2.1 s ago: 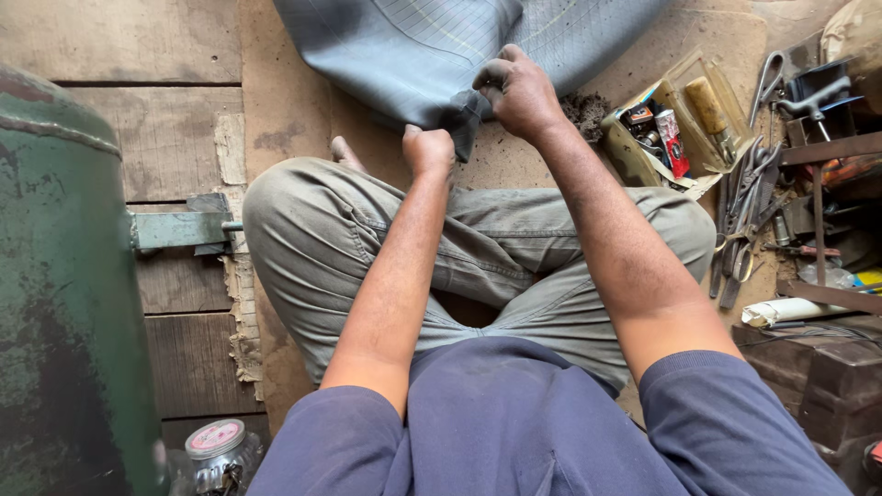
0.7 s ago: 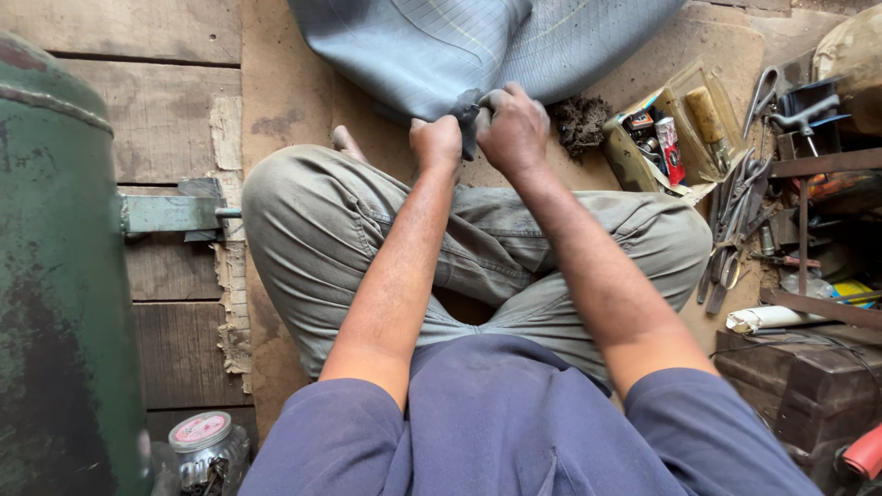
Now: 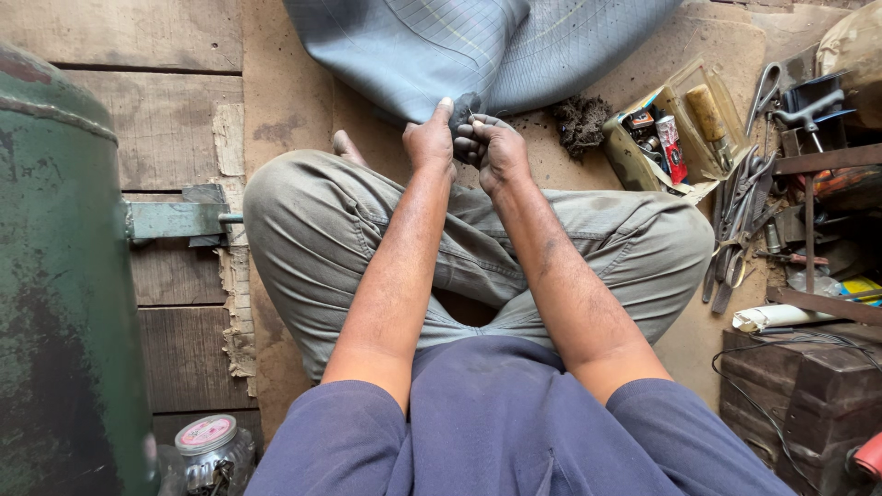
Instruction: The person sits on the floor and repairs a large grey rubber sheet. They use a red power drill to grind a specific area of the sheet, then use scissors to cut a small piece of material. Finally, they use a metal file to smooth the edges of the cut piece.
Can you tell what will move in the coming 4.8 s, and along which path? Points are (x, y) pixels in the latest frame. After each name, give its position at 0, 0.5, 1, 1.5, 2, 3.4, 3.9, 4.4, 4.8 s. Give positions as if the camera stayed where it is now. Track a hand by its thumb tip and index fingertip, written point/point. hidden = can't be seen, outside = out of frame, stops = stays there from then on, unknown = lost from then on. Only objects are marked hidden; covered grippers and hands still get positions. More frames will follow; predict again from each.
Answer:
left hand: (446, 99)/(437, 116) (445, 103)/(436, 117) (448, 105)/(438, 118) (443, 101)/(439, 110) (443, 98)/(443, 101) (477, 97)/(461, 94) (466, 97)/(457, 110) (448, 95)/(451, 107) (443, 98)/(452, 102)
right hand: (478, 124)/(472, 117) (478, 127)/(474, 121) (477, 121)/(474, 116) (481, 124)/(480, 125) (492, 104)/(490, 103) unknown

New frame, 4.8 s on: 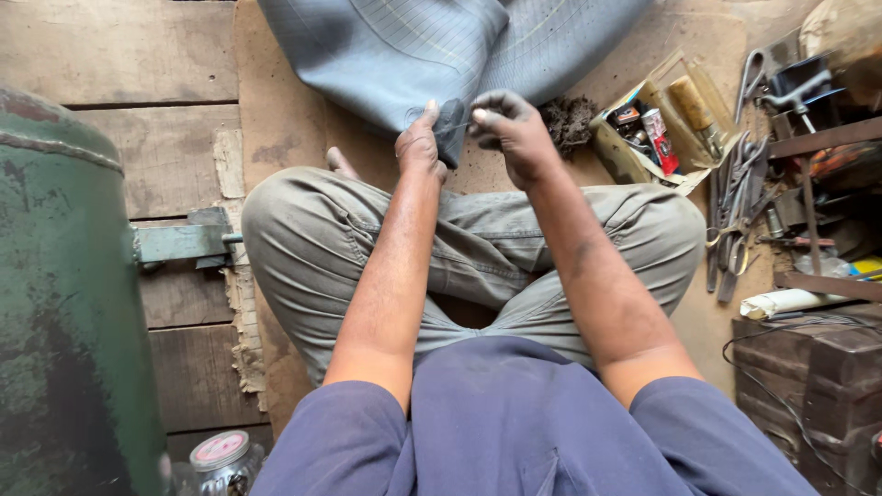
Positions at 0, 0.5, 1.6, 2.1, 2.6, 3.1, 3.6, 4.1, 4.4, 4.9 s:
sewing needle with thread: (464, 124) (454, 134) (451, 136) (454, 134) (456, 133) (455, 132) (452, 132) (453, 130) stops
right hand: (471, 113)/(471, 106) (456, 134)/(459, 134) (454, 136)/(457, 136) (455, 136)/(457, 136) stops

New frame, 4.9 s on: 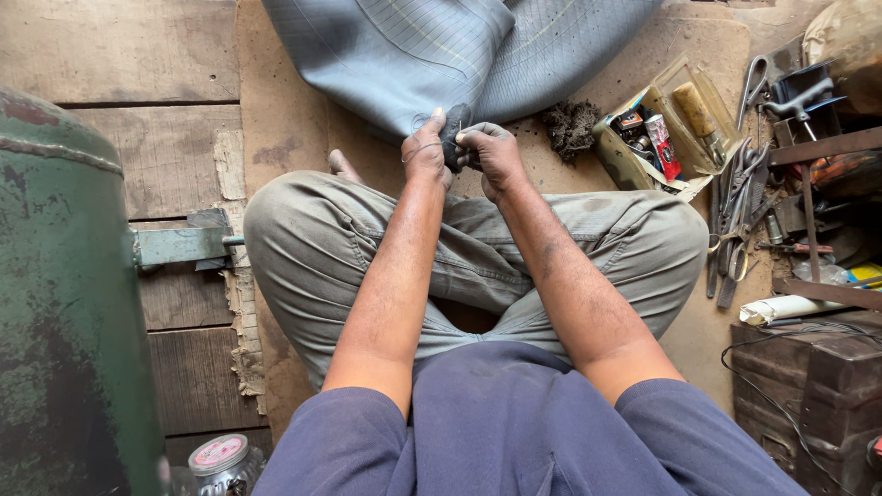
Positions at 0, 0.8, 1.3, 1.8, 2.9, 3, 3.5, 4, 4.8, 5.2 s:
sewing needle with thread: (458, 130) (457, 127) (456, 130) (461, 126) (463, 115) (461, 115) (469, 109) (539, 82) (684, 27) hidden
left hand: (437, 107)/(446, 119) (437, 107)/(444, 121) (439, 110)/(444, 118) (443, 109)/(447, 119) (441, 110)/(447, 117) (440, 110)/(446, 118) (462, 126)/(459, 128) (426, 99)/(441, 102) (441, 92)/(453, 97) (439, 95)/(449, 101)
right hand: (461, 136)/(463, 136) (459, 135)/(460, 134) (455, 135)/(456, 137) (457, 132)/(457, 134) (459, 126)/(460, 133) (464, 123)/(463, 128) (479, 105)/(477, 109) (484, 92)/(484, 94) (686, 30)/(676, 34) (557, 66)/(556, 59)

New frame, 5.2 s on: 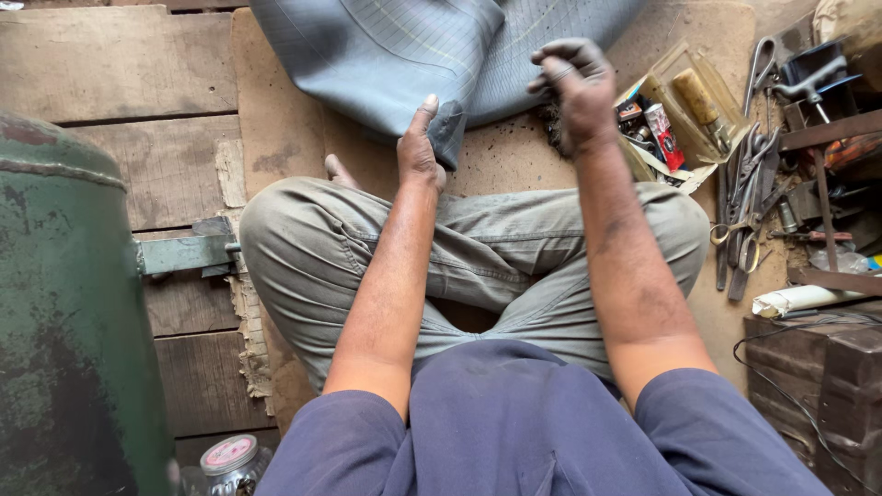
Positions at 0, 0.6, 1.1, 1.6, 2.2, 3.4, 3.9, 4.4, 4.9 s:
sewing needle with thread: hidden hidden hidden (438, 93) hidden (463, 122) (466, 136) (510, 100) (461, 120)
left hand: (430, 100)/(441, 104) (436, 106)/(445, 109) (431, 105)/(445, 106) (412, 109)/(432, 103) (423, 105)/(433, 105) stops
right hand: (544, 63)/(543, 56) (458, 111)/(458, 111) (452, 113)/(450, 112) (440, 100)/(440, 88) outside (470, 121)/(470, 121) (471, 139)/(469, 144) (508, 102)/(510, 98) (460, 127)/(464, 123)

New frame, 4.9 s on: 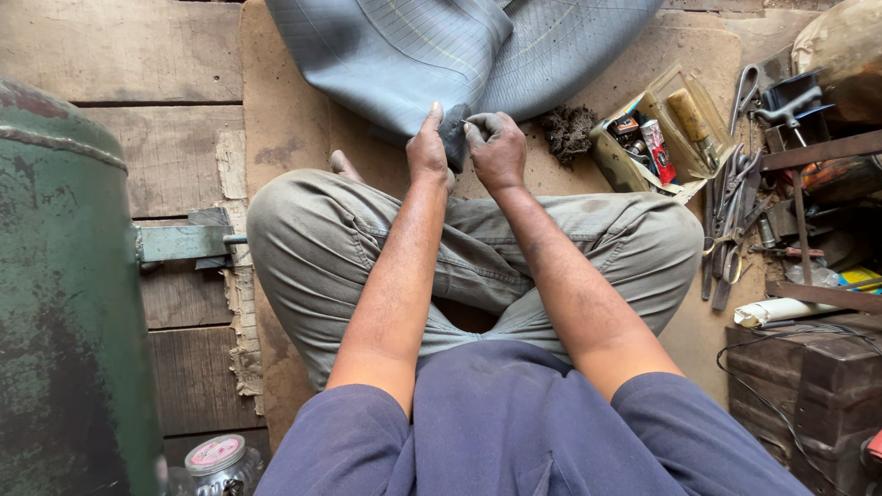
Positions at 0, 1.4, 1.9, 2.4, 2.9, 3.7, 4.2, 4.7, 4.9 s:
sewing needle with thread: (467, 121) hidden hidden hidden hidden (457, 138) (453, 138) stops
left hand: (433, 104)/(450, 110) (436, 107)/(451, 113) (430, 106)/(397, 88) (485, 139)/(482, 124) (450, 96)/(454, 78) (438, 61)/(429, 46) (426, 62)/(417, 52) stops
right hand: (466, 128)/(469, 125) (512, 102)/(511, 101) (587, 88)/(581, 83) (717, 63)/(710, 62) (692, 63)/(690, 61) (460, 141)/(463, 140) (454, 140)/(459, 140) stops

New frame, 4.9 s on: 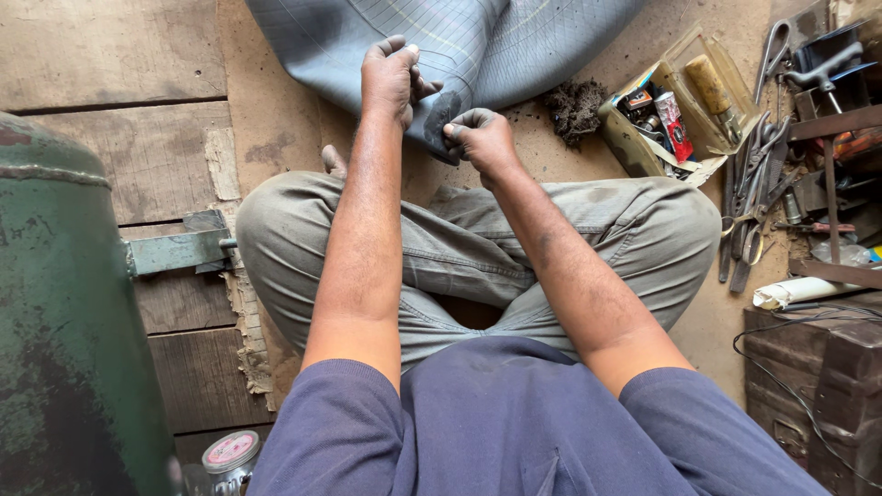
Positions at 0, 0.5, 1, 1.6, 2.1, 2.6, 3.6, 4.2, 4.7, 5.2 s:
sewing needle with thread: (448, 121) (448, 111) (451, 104) hidden hidden (607, 44) hidden hidden hidden hidden
left hand: (413, 48)/(406, 39) (409, 50)/(403, 42) (412, 48)/(403, 41) (419, 49)/(405, 37) (430, 46)/(419, 32) (446, 43)/(440, 39) (468, 107)/(481, 102) (445, 94)/(437, 79) (453, 95)/(439, 79) (421, 85)/(424, 61)
right hand: (447, 125)/(450, 127) (445, 118)/(447, 120) (454, 112)/(454, 117) (449, 98)/(460, 99) (514, 47)/(513, 54) (623, 50)/(615, 32) outside outside/(812, 29) outside/(798, 35) outside

